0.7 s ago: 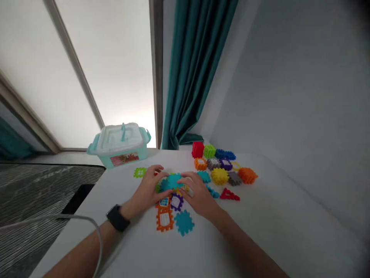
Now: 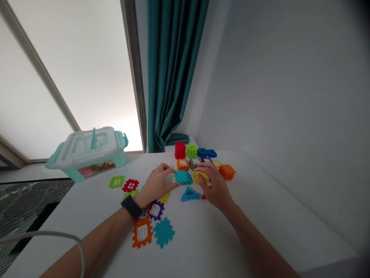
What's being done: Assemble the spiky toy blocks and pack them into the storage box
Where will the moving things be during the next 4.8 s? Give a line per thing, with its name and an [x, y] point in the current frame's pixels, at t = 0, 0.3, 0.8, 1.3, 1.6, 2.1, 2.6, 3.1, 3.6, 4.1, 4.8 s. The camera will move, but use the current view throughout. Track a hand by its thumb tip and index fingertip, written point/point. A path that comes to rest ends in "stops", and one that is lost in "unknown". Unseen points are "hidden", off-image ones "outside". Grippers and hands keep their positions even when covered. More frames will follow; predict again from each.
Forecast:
lime green window tile: [117, 182] [117, 182] [117, 182] [117, 182] [117, 182] [117, 182] [117, 182] [116, 184] [119, 181] [120, 181] [145, 192]
left hand: [178, 184]/[177, 174] [182, 183]/[180, 173] [183, 182]/[181, 174] [184, 183]/[181, 174] [184, 184]/[181, 175] [179, 179]/[177, 172] [145, 190]/[149, 185] [115, 187]/[123, 183] [112, 188]/[116, 179] [116, 188]/[116, 179] [137, 205]/[134, 188]
right hand: [200, 176]/[195, 172] [209, 175]/[202, 171] [210, 176]/[203, 172] [209, 177]/[202, 172] [208, 177]/[202, 172] [199, 182]/[192, 178] [179, 192]/[172, 191] [145, 204]/[139, 200] [144, 219]/[136, 209] [146, 217]/[137, 206] [150, 205]/[148, 182]

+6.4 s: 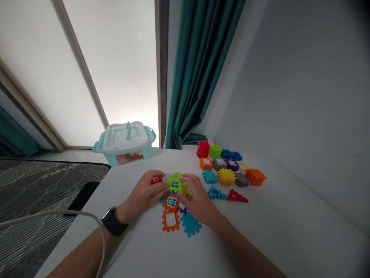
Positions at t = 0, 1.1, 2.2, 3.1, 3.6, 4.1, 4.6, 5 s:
lime green window tile: [175, 184] [171, 194] [174, 187] [174, 187] [174, 186] [173, 185] [180, 184] [196, 180]
left hand: [165, 190]/[168, 189] [166, 185]/[164, 190] [164, 188]/[168, 184] [168, 195]/[170, 182] [167, 194]/[167, 179] [167, 195]/[168, 180] [174, 195]/[176, 180] [190, 189]/[192, 175]
right hand: [179, 193]/[178, 180] [178, 204]/[171, 185] [178, 197]/[178, 181] [178, 196]/[176, 185] [180, 194]/[175, 181] [180, 196]/[175, 187] [182, 194]/[181, 185] [198, 189]/[198, 179]

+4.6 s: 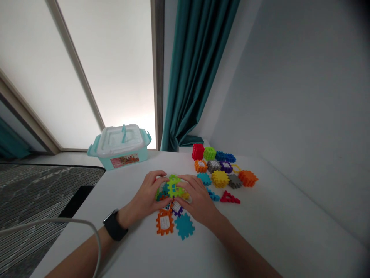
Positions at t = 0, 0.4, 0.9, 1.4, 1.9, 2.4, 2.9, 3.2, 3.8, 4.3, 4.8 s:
lime green window tile: [173, 186] [188, 183] [210, 172] [213, 151] stops
left hand: [168, 198]/[170, 183] [184, 191]/[185, 177] [206, 179]/[206, 166] [191, 178]/[192, 174] [192, 178]/[193, 175] [191, 179]/[192, 175] [191, 178]/[193, 175] [191, 178]/[193, 175] [191, 179]/[193, 175] [191, 177]/[192, 174] [183, 176]/[184, 173]
right hand: [176, 196]/[175, 187] [192, 191]/[191, 182] [215, 179]/[213, 170] [217, 158]/[217, 153] [214, 152]/[212, 149] [212, 153]/[211, 148] [212, 153]/[211, 148] [212, 154]/[211, 149] [212, 153]/[210, 150] [209, 161]/[206, 157] [196, 174]/[192, 167]

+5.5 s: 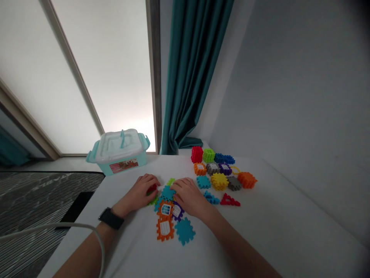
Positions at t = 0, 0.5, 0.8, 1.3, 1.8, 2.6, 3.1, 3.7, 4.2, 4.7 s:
orange tile with white window: [166, 209] [166, 209] [167, 208] [169, 193] [170, 189] [170, 187] [172, 187] [171, 190] [173, 186] [171, 185]
left hand: [156, 192]/[160, 189] [158, 204]/[161, 196] [159, 221]/[164, 201] [161, 203]/[166, 188] [163, 199]/[167, 182] [166, 197]/[167, 183] [166, 187]/[165, 189] [166, 185]/[164, 192] [167, 197]/[166, 180] [167, 196]/[167, 182]
right hand: [175, 196]/[170, 192] [172, 207]/[170, 202] [170, 214]/[169, 204] [173, 201]/[168, 191] [175, 198]/[171, 187] [178, 196]/[173, 196] [181, 189]/[182, 191] [175, 199]/[171, 186] [177, 195]/[173, 189] [178, 195]/[173, 189]

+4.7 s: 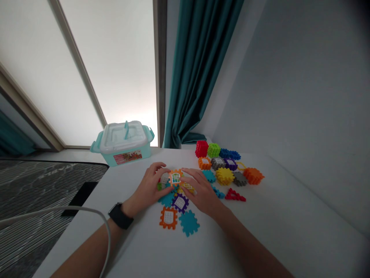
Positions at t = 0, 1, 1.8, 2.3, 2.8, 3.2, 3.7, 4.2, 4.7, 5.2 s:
orange tile with white window: [175, 178] [180, 184] [176, 179] [178, 178] [184, 174] [194, 168] [204, 158] stops
left hand: [172, 188]/[171, 174] [175, 184]/[172, 192] [173, 189]/[172, 176] [173, 187]/[172, 172] [177, 182]/[177, 169] [189, 175]/[190, 163] [201, 163]/[199, 156] stops
right hand: [183, 187]/[178, 181] [186, 177]/[182, 178] [182, 188]/[179, 179] [183, 186]/[181, 179] [189, 182]/[187, 175] [200, 176]/[198, 169] [227, 167]/[224, 159] [230, 170]/[225, 164] stops

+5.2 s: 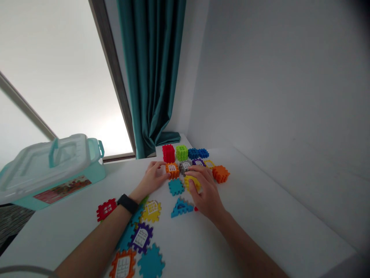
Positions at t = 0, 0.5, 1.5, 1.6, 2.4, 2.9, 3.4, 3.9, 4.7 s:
teal spiky square tile: [138, 213] [138, 213] [138, 213] [138, 213] [138, 213] [135, 210] [136, 208] [136, 207] [132, 208]
left hand: [168, 174]/[167, 165] [169, 174]/[167, 165] [152, 188]/[155, 182] [144, 197]/[147, 193] [117, 224]/[126, 215] [119, 226]/[127, 219] [121, 226]/[126, 218] [123, 225]/[126, 216] [123, 230]/[122, 201]
right hand: [193, 181]/[185, 175] [191, 181]/[184, 176] [178, 191]/[171, 190] [173, 196]/[165, 196] [136, 223]/[130, 223] [141, 221]/[133, 224] [142, 218]/[133, 215] [140, 216]/[132, 210] [134, 221]/[127, 215]

